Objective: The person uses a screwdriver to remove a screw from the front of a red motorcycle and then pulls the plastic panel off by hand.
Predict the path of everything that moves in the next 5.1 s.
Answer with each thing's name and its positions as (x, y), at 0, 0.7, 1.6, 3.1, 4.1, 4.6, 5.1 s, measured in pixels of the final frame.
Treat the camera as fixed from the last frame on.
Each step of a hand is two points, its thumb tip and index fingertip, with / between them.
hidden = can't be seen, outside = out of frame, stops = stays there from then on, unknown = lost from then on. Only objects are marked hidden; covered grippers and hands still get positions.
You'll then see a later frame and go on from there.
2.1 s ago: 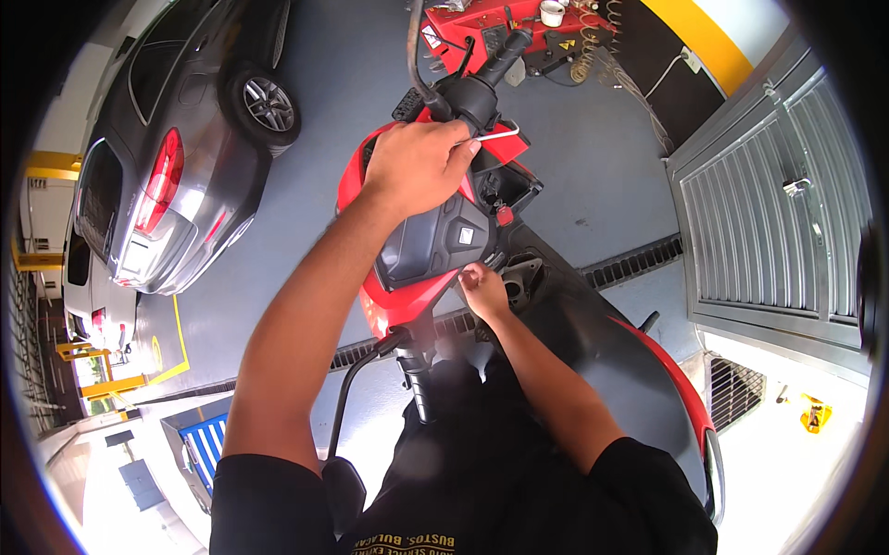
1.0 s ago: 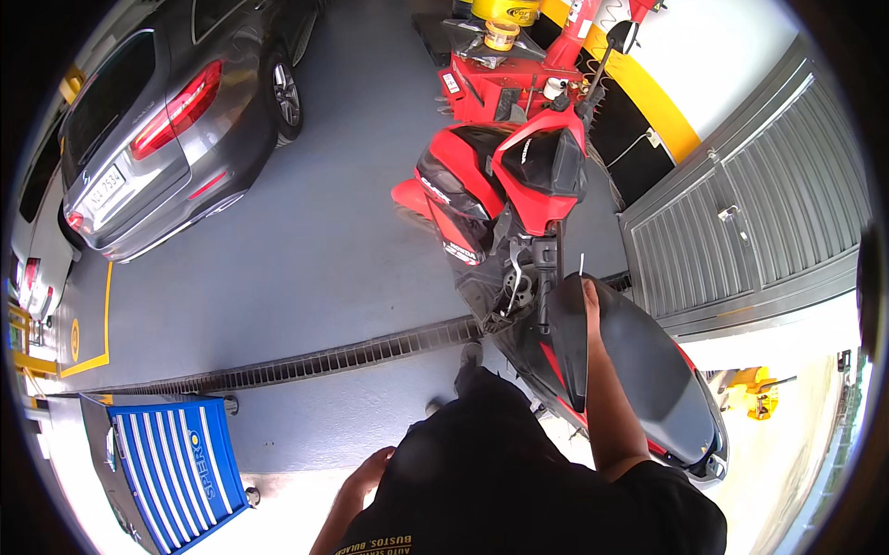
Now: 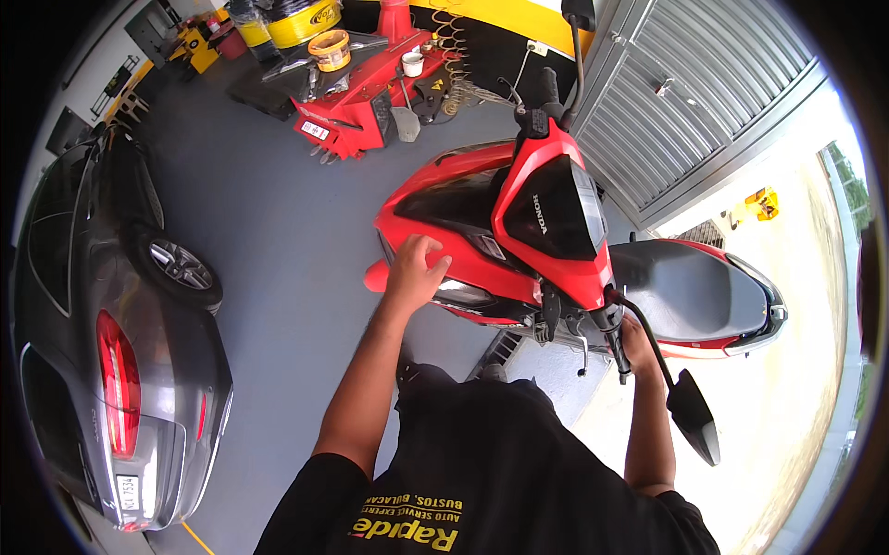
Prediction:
silver hex key: hidden (608, 299) hidden (509, 271) hidden hidden (370, 292)
red and black scooter handlebar: (558, 215) (570, 178) (597, 264) (557, 182) stops
left hand: (448, 260)/(437, 247) (474, 228)/(478, 202) (473, 223)/(463, 180) (552, 193)/(560, 194) (544, 177)/(553, 180) (547, 177)/(560, 180) (485, 175)/(507, 171)
right hand: (619, 318)/(609, 328) (595, 304)/(585, 320) (631, 371)/(639, 372) (508, 274)/(528, 272) (517, 275)/(523, 280) (523, 279)/(533, 278) (367, 303)/(393, 298)

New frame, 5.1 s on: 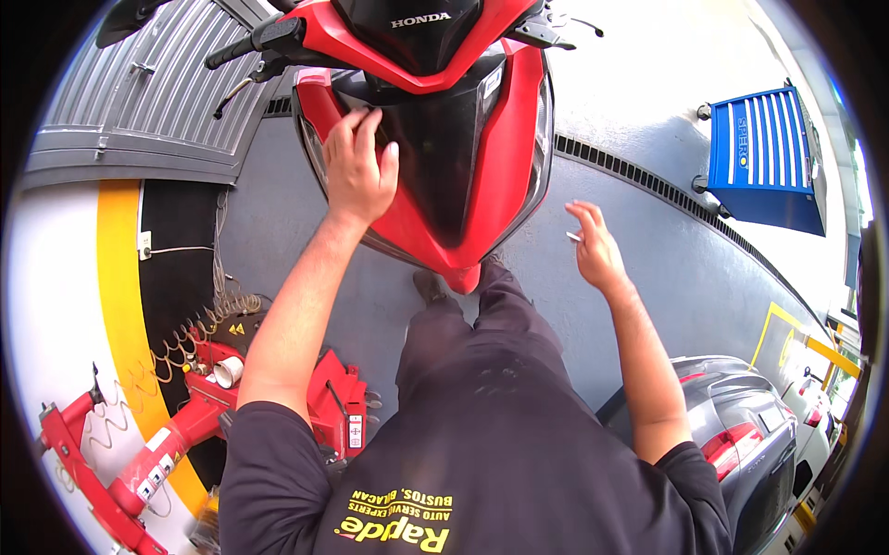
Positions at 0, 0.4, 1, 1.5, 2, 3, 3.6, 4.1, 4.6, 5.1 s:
silver hex key: (574, 237) (636, 251) (684, 263) (660, 304) (624, 43) outside outside stops
red and black scooter handlebar: (417, 24) (417, 24) (417, 24) (417, 24) (417, 24) (417, 24) (372, 57) (374, 22) stops
left hand: (392, 145)/(381, 111) (465, 244)/(425, 237) (384, 237)/(384, 244) (399, 221)/(386, 229) (513, 83)/(483, 67) (617, 107)/(621, 145) (629, 98)/(621, 116) (495, 94)/(490, 116) (496, 81)/(482, 107) (495, 93)/(478, 112)
right hand: (585, 237)/(572, 207) (593, 388)/(588, 385) (674, 271)/(669, 262) (658, 314)/(650, 317) (625, 48)/(615, 44) outside outside stops

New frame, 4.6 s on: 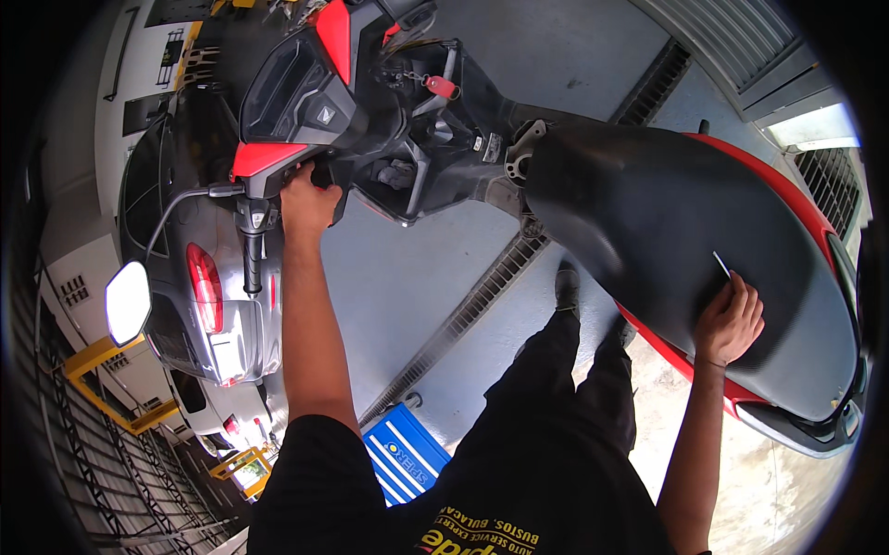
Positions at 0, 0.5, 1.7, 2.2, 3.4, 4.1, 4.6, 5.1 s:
silver hex key: (722, 265) (725, 267) (726, 265) (729, 239) (383, 526) (348, 504) hidden hidden
left hand: (330, 184)/(310, 163) (346, 184)/(310, 158) (336, 181)/(313, 170) (438, 331)/(420, 311) (382, 526)/(385, 526) (357, 506)/(349, 505) (339, 502)/(329, 506) (373, 433)/(365, 425)
right hand: (731, 284)/(736, 272) (734, 286)/(737, 273) (735, 284)/(739, 273) (737, 257)/(744, 247) (382, 525)/(379, 525) (351, 503)/(346, 501) (504, 464)/(511, 456) (563, 432)/(565, 426)

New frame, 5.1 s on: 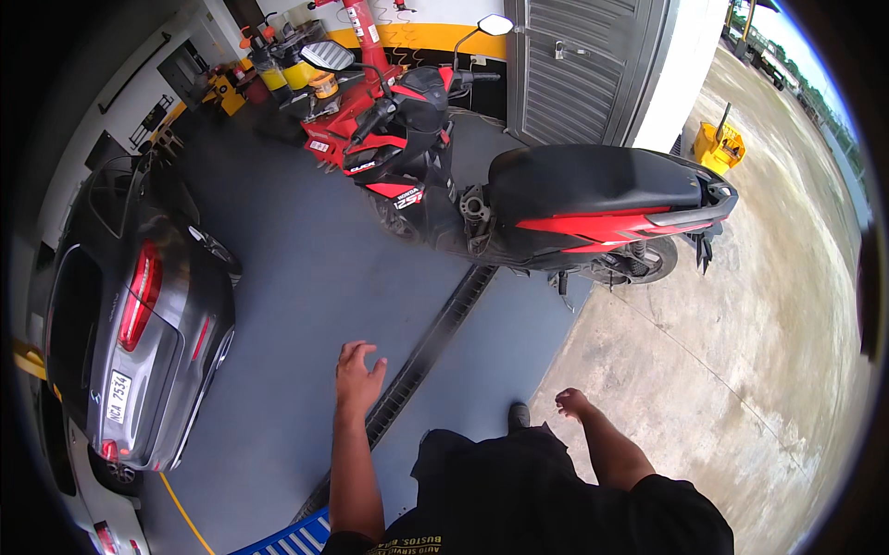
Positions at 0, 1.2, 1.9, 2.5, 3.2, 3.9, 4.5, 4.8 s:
red and black scooter handlebar: (428, 79) (428, 79) (428, 79) (428, 79) (428, 79) (428, 79) (452, 108) (442, 111)
left hand: (391, 355)/(381, 344) (382, 111)/(383, 107) (400, 119)/(413, 111) (406, 137)/(425, 123) (408, 133)/(420, 121) (399, 131)/(415, 118) (489, 67)/(496, 67) (485, 74)/(498, 75)
right hand: (572, 401)/(571, 398) (383, 124)/(389, 112) (421, 128)/(429, 134) (426, 142)/(435, 145) (441, 122)/(454, 120) (433, 133)/(444, 133) (403, 114)/(415, 115) (392, 113)/(401, 108)

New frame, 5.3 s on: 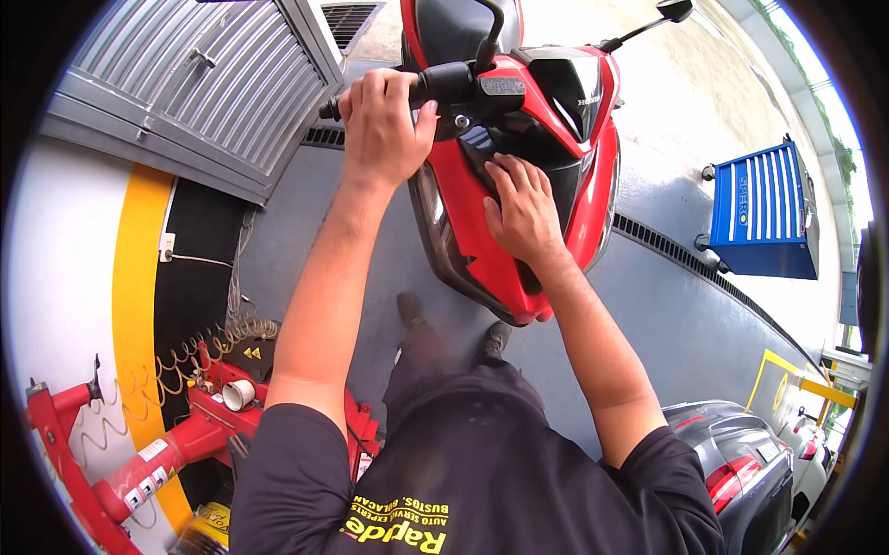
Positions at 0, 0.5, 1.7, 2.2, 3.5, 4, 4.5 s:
left hand: (431, 107)/(415, 90) (467, 125)/(465, 114) (482, 136)/(464, 111) (479, 126)/(459, 105) (535, 191)/(517, 135) (531, 186)/(515, 134) (473, 189)/(515, 128)
right hand: (493, 200)/(495, 163) (480, 152)/(496, 129) (486, 183)/(509, 147) (510, 241)/(578, 218) (506, 254)/(564, 254) (510, 252)/(563, 252) (515, 299)/(558, 286)

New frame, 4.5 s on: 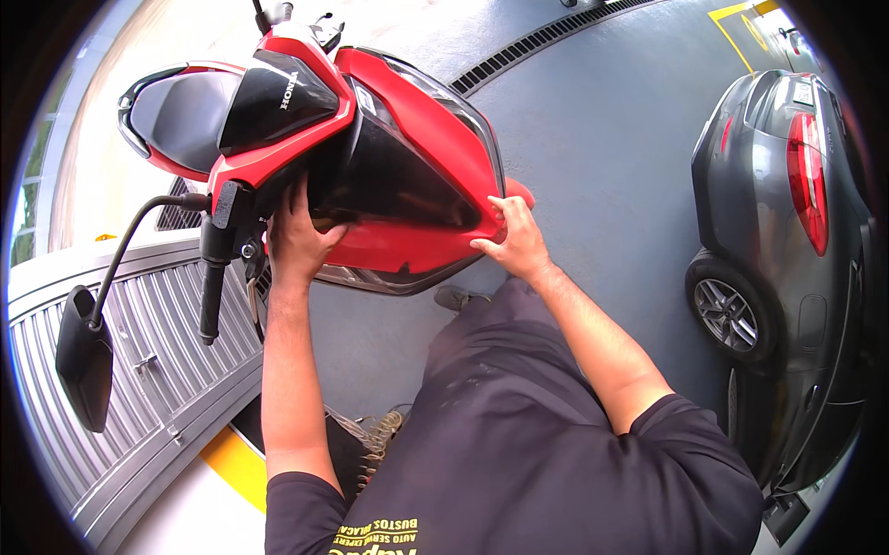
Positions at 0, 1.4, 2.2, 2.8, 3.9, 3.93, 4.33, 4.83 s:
black plastic front panel: (389, 180) (389, 180) (389, 180) (380, 197) (424, 208) (427, 211) (543, 226) (591, 213)
red and black scooter handlebar: (275, 105) (275, 105) (272, 154) (263, 144) stops
left hand: (344, 229)/(300, 168) (349, 195)/(300, 166) (191, 258)/(194, 265) (323, 212)/(304, 211) (381, 203)/(364, 213) (383, 205)/(366, 216) (511, 242)/(488, 249) (301, 261)/(270, 276)
right hand: (473, 243)/(488, 194) (384, 198)/(389, 126) (392, 172)/(376, 116) (356, 116)/(352, 114) (399, 141)/(375, 125) (402, 140)/(374, 117) (573, 217)/(563, 216) (636, 206)/(636, 224)

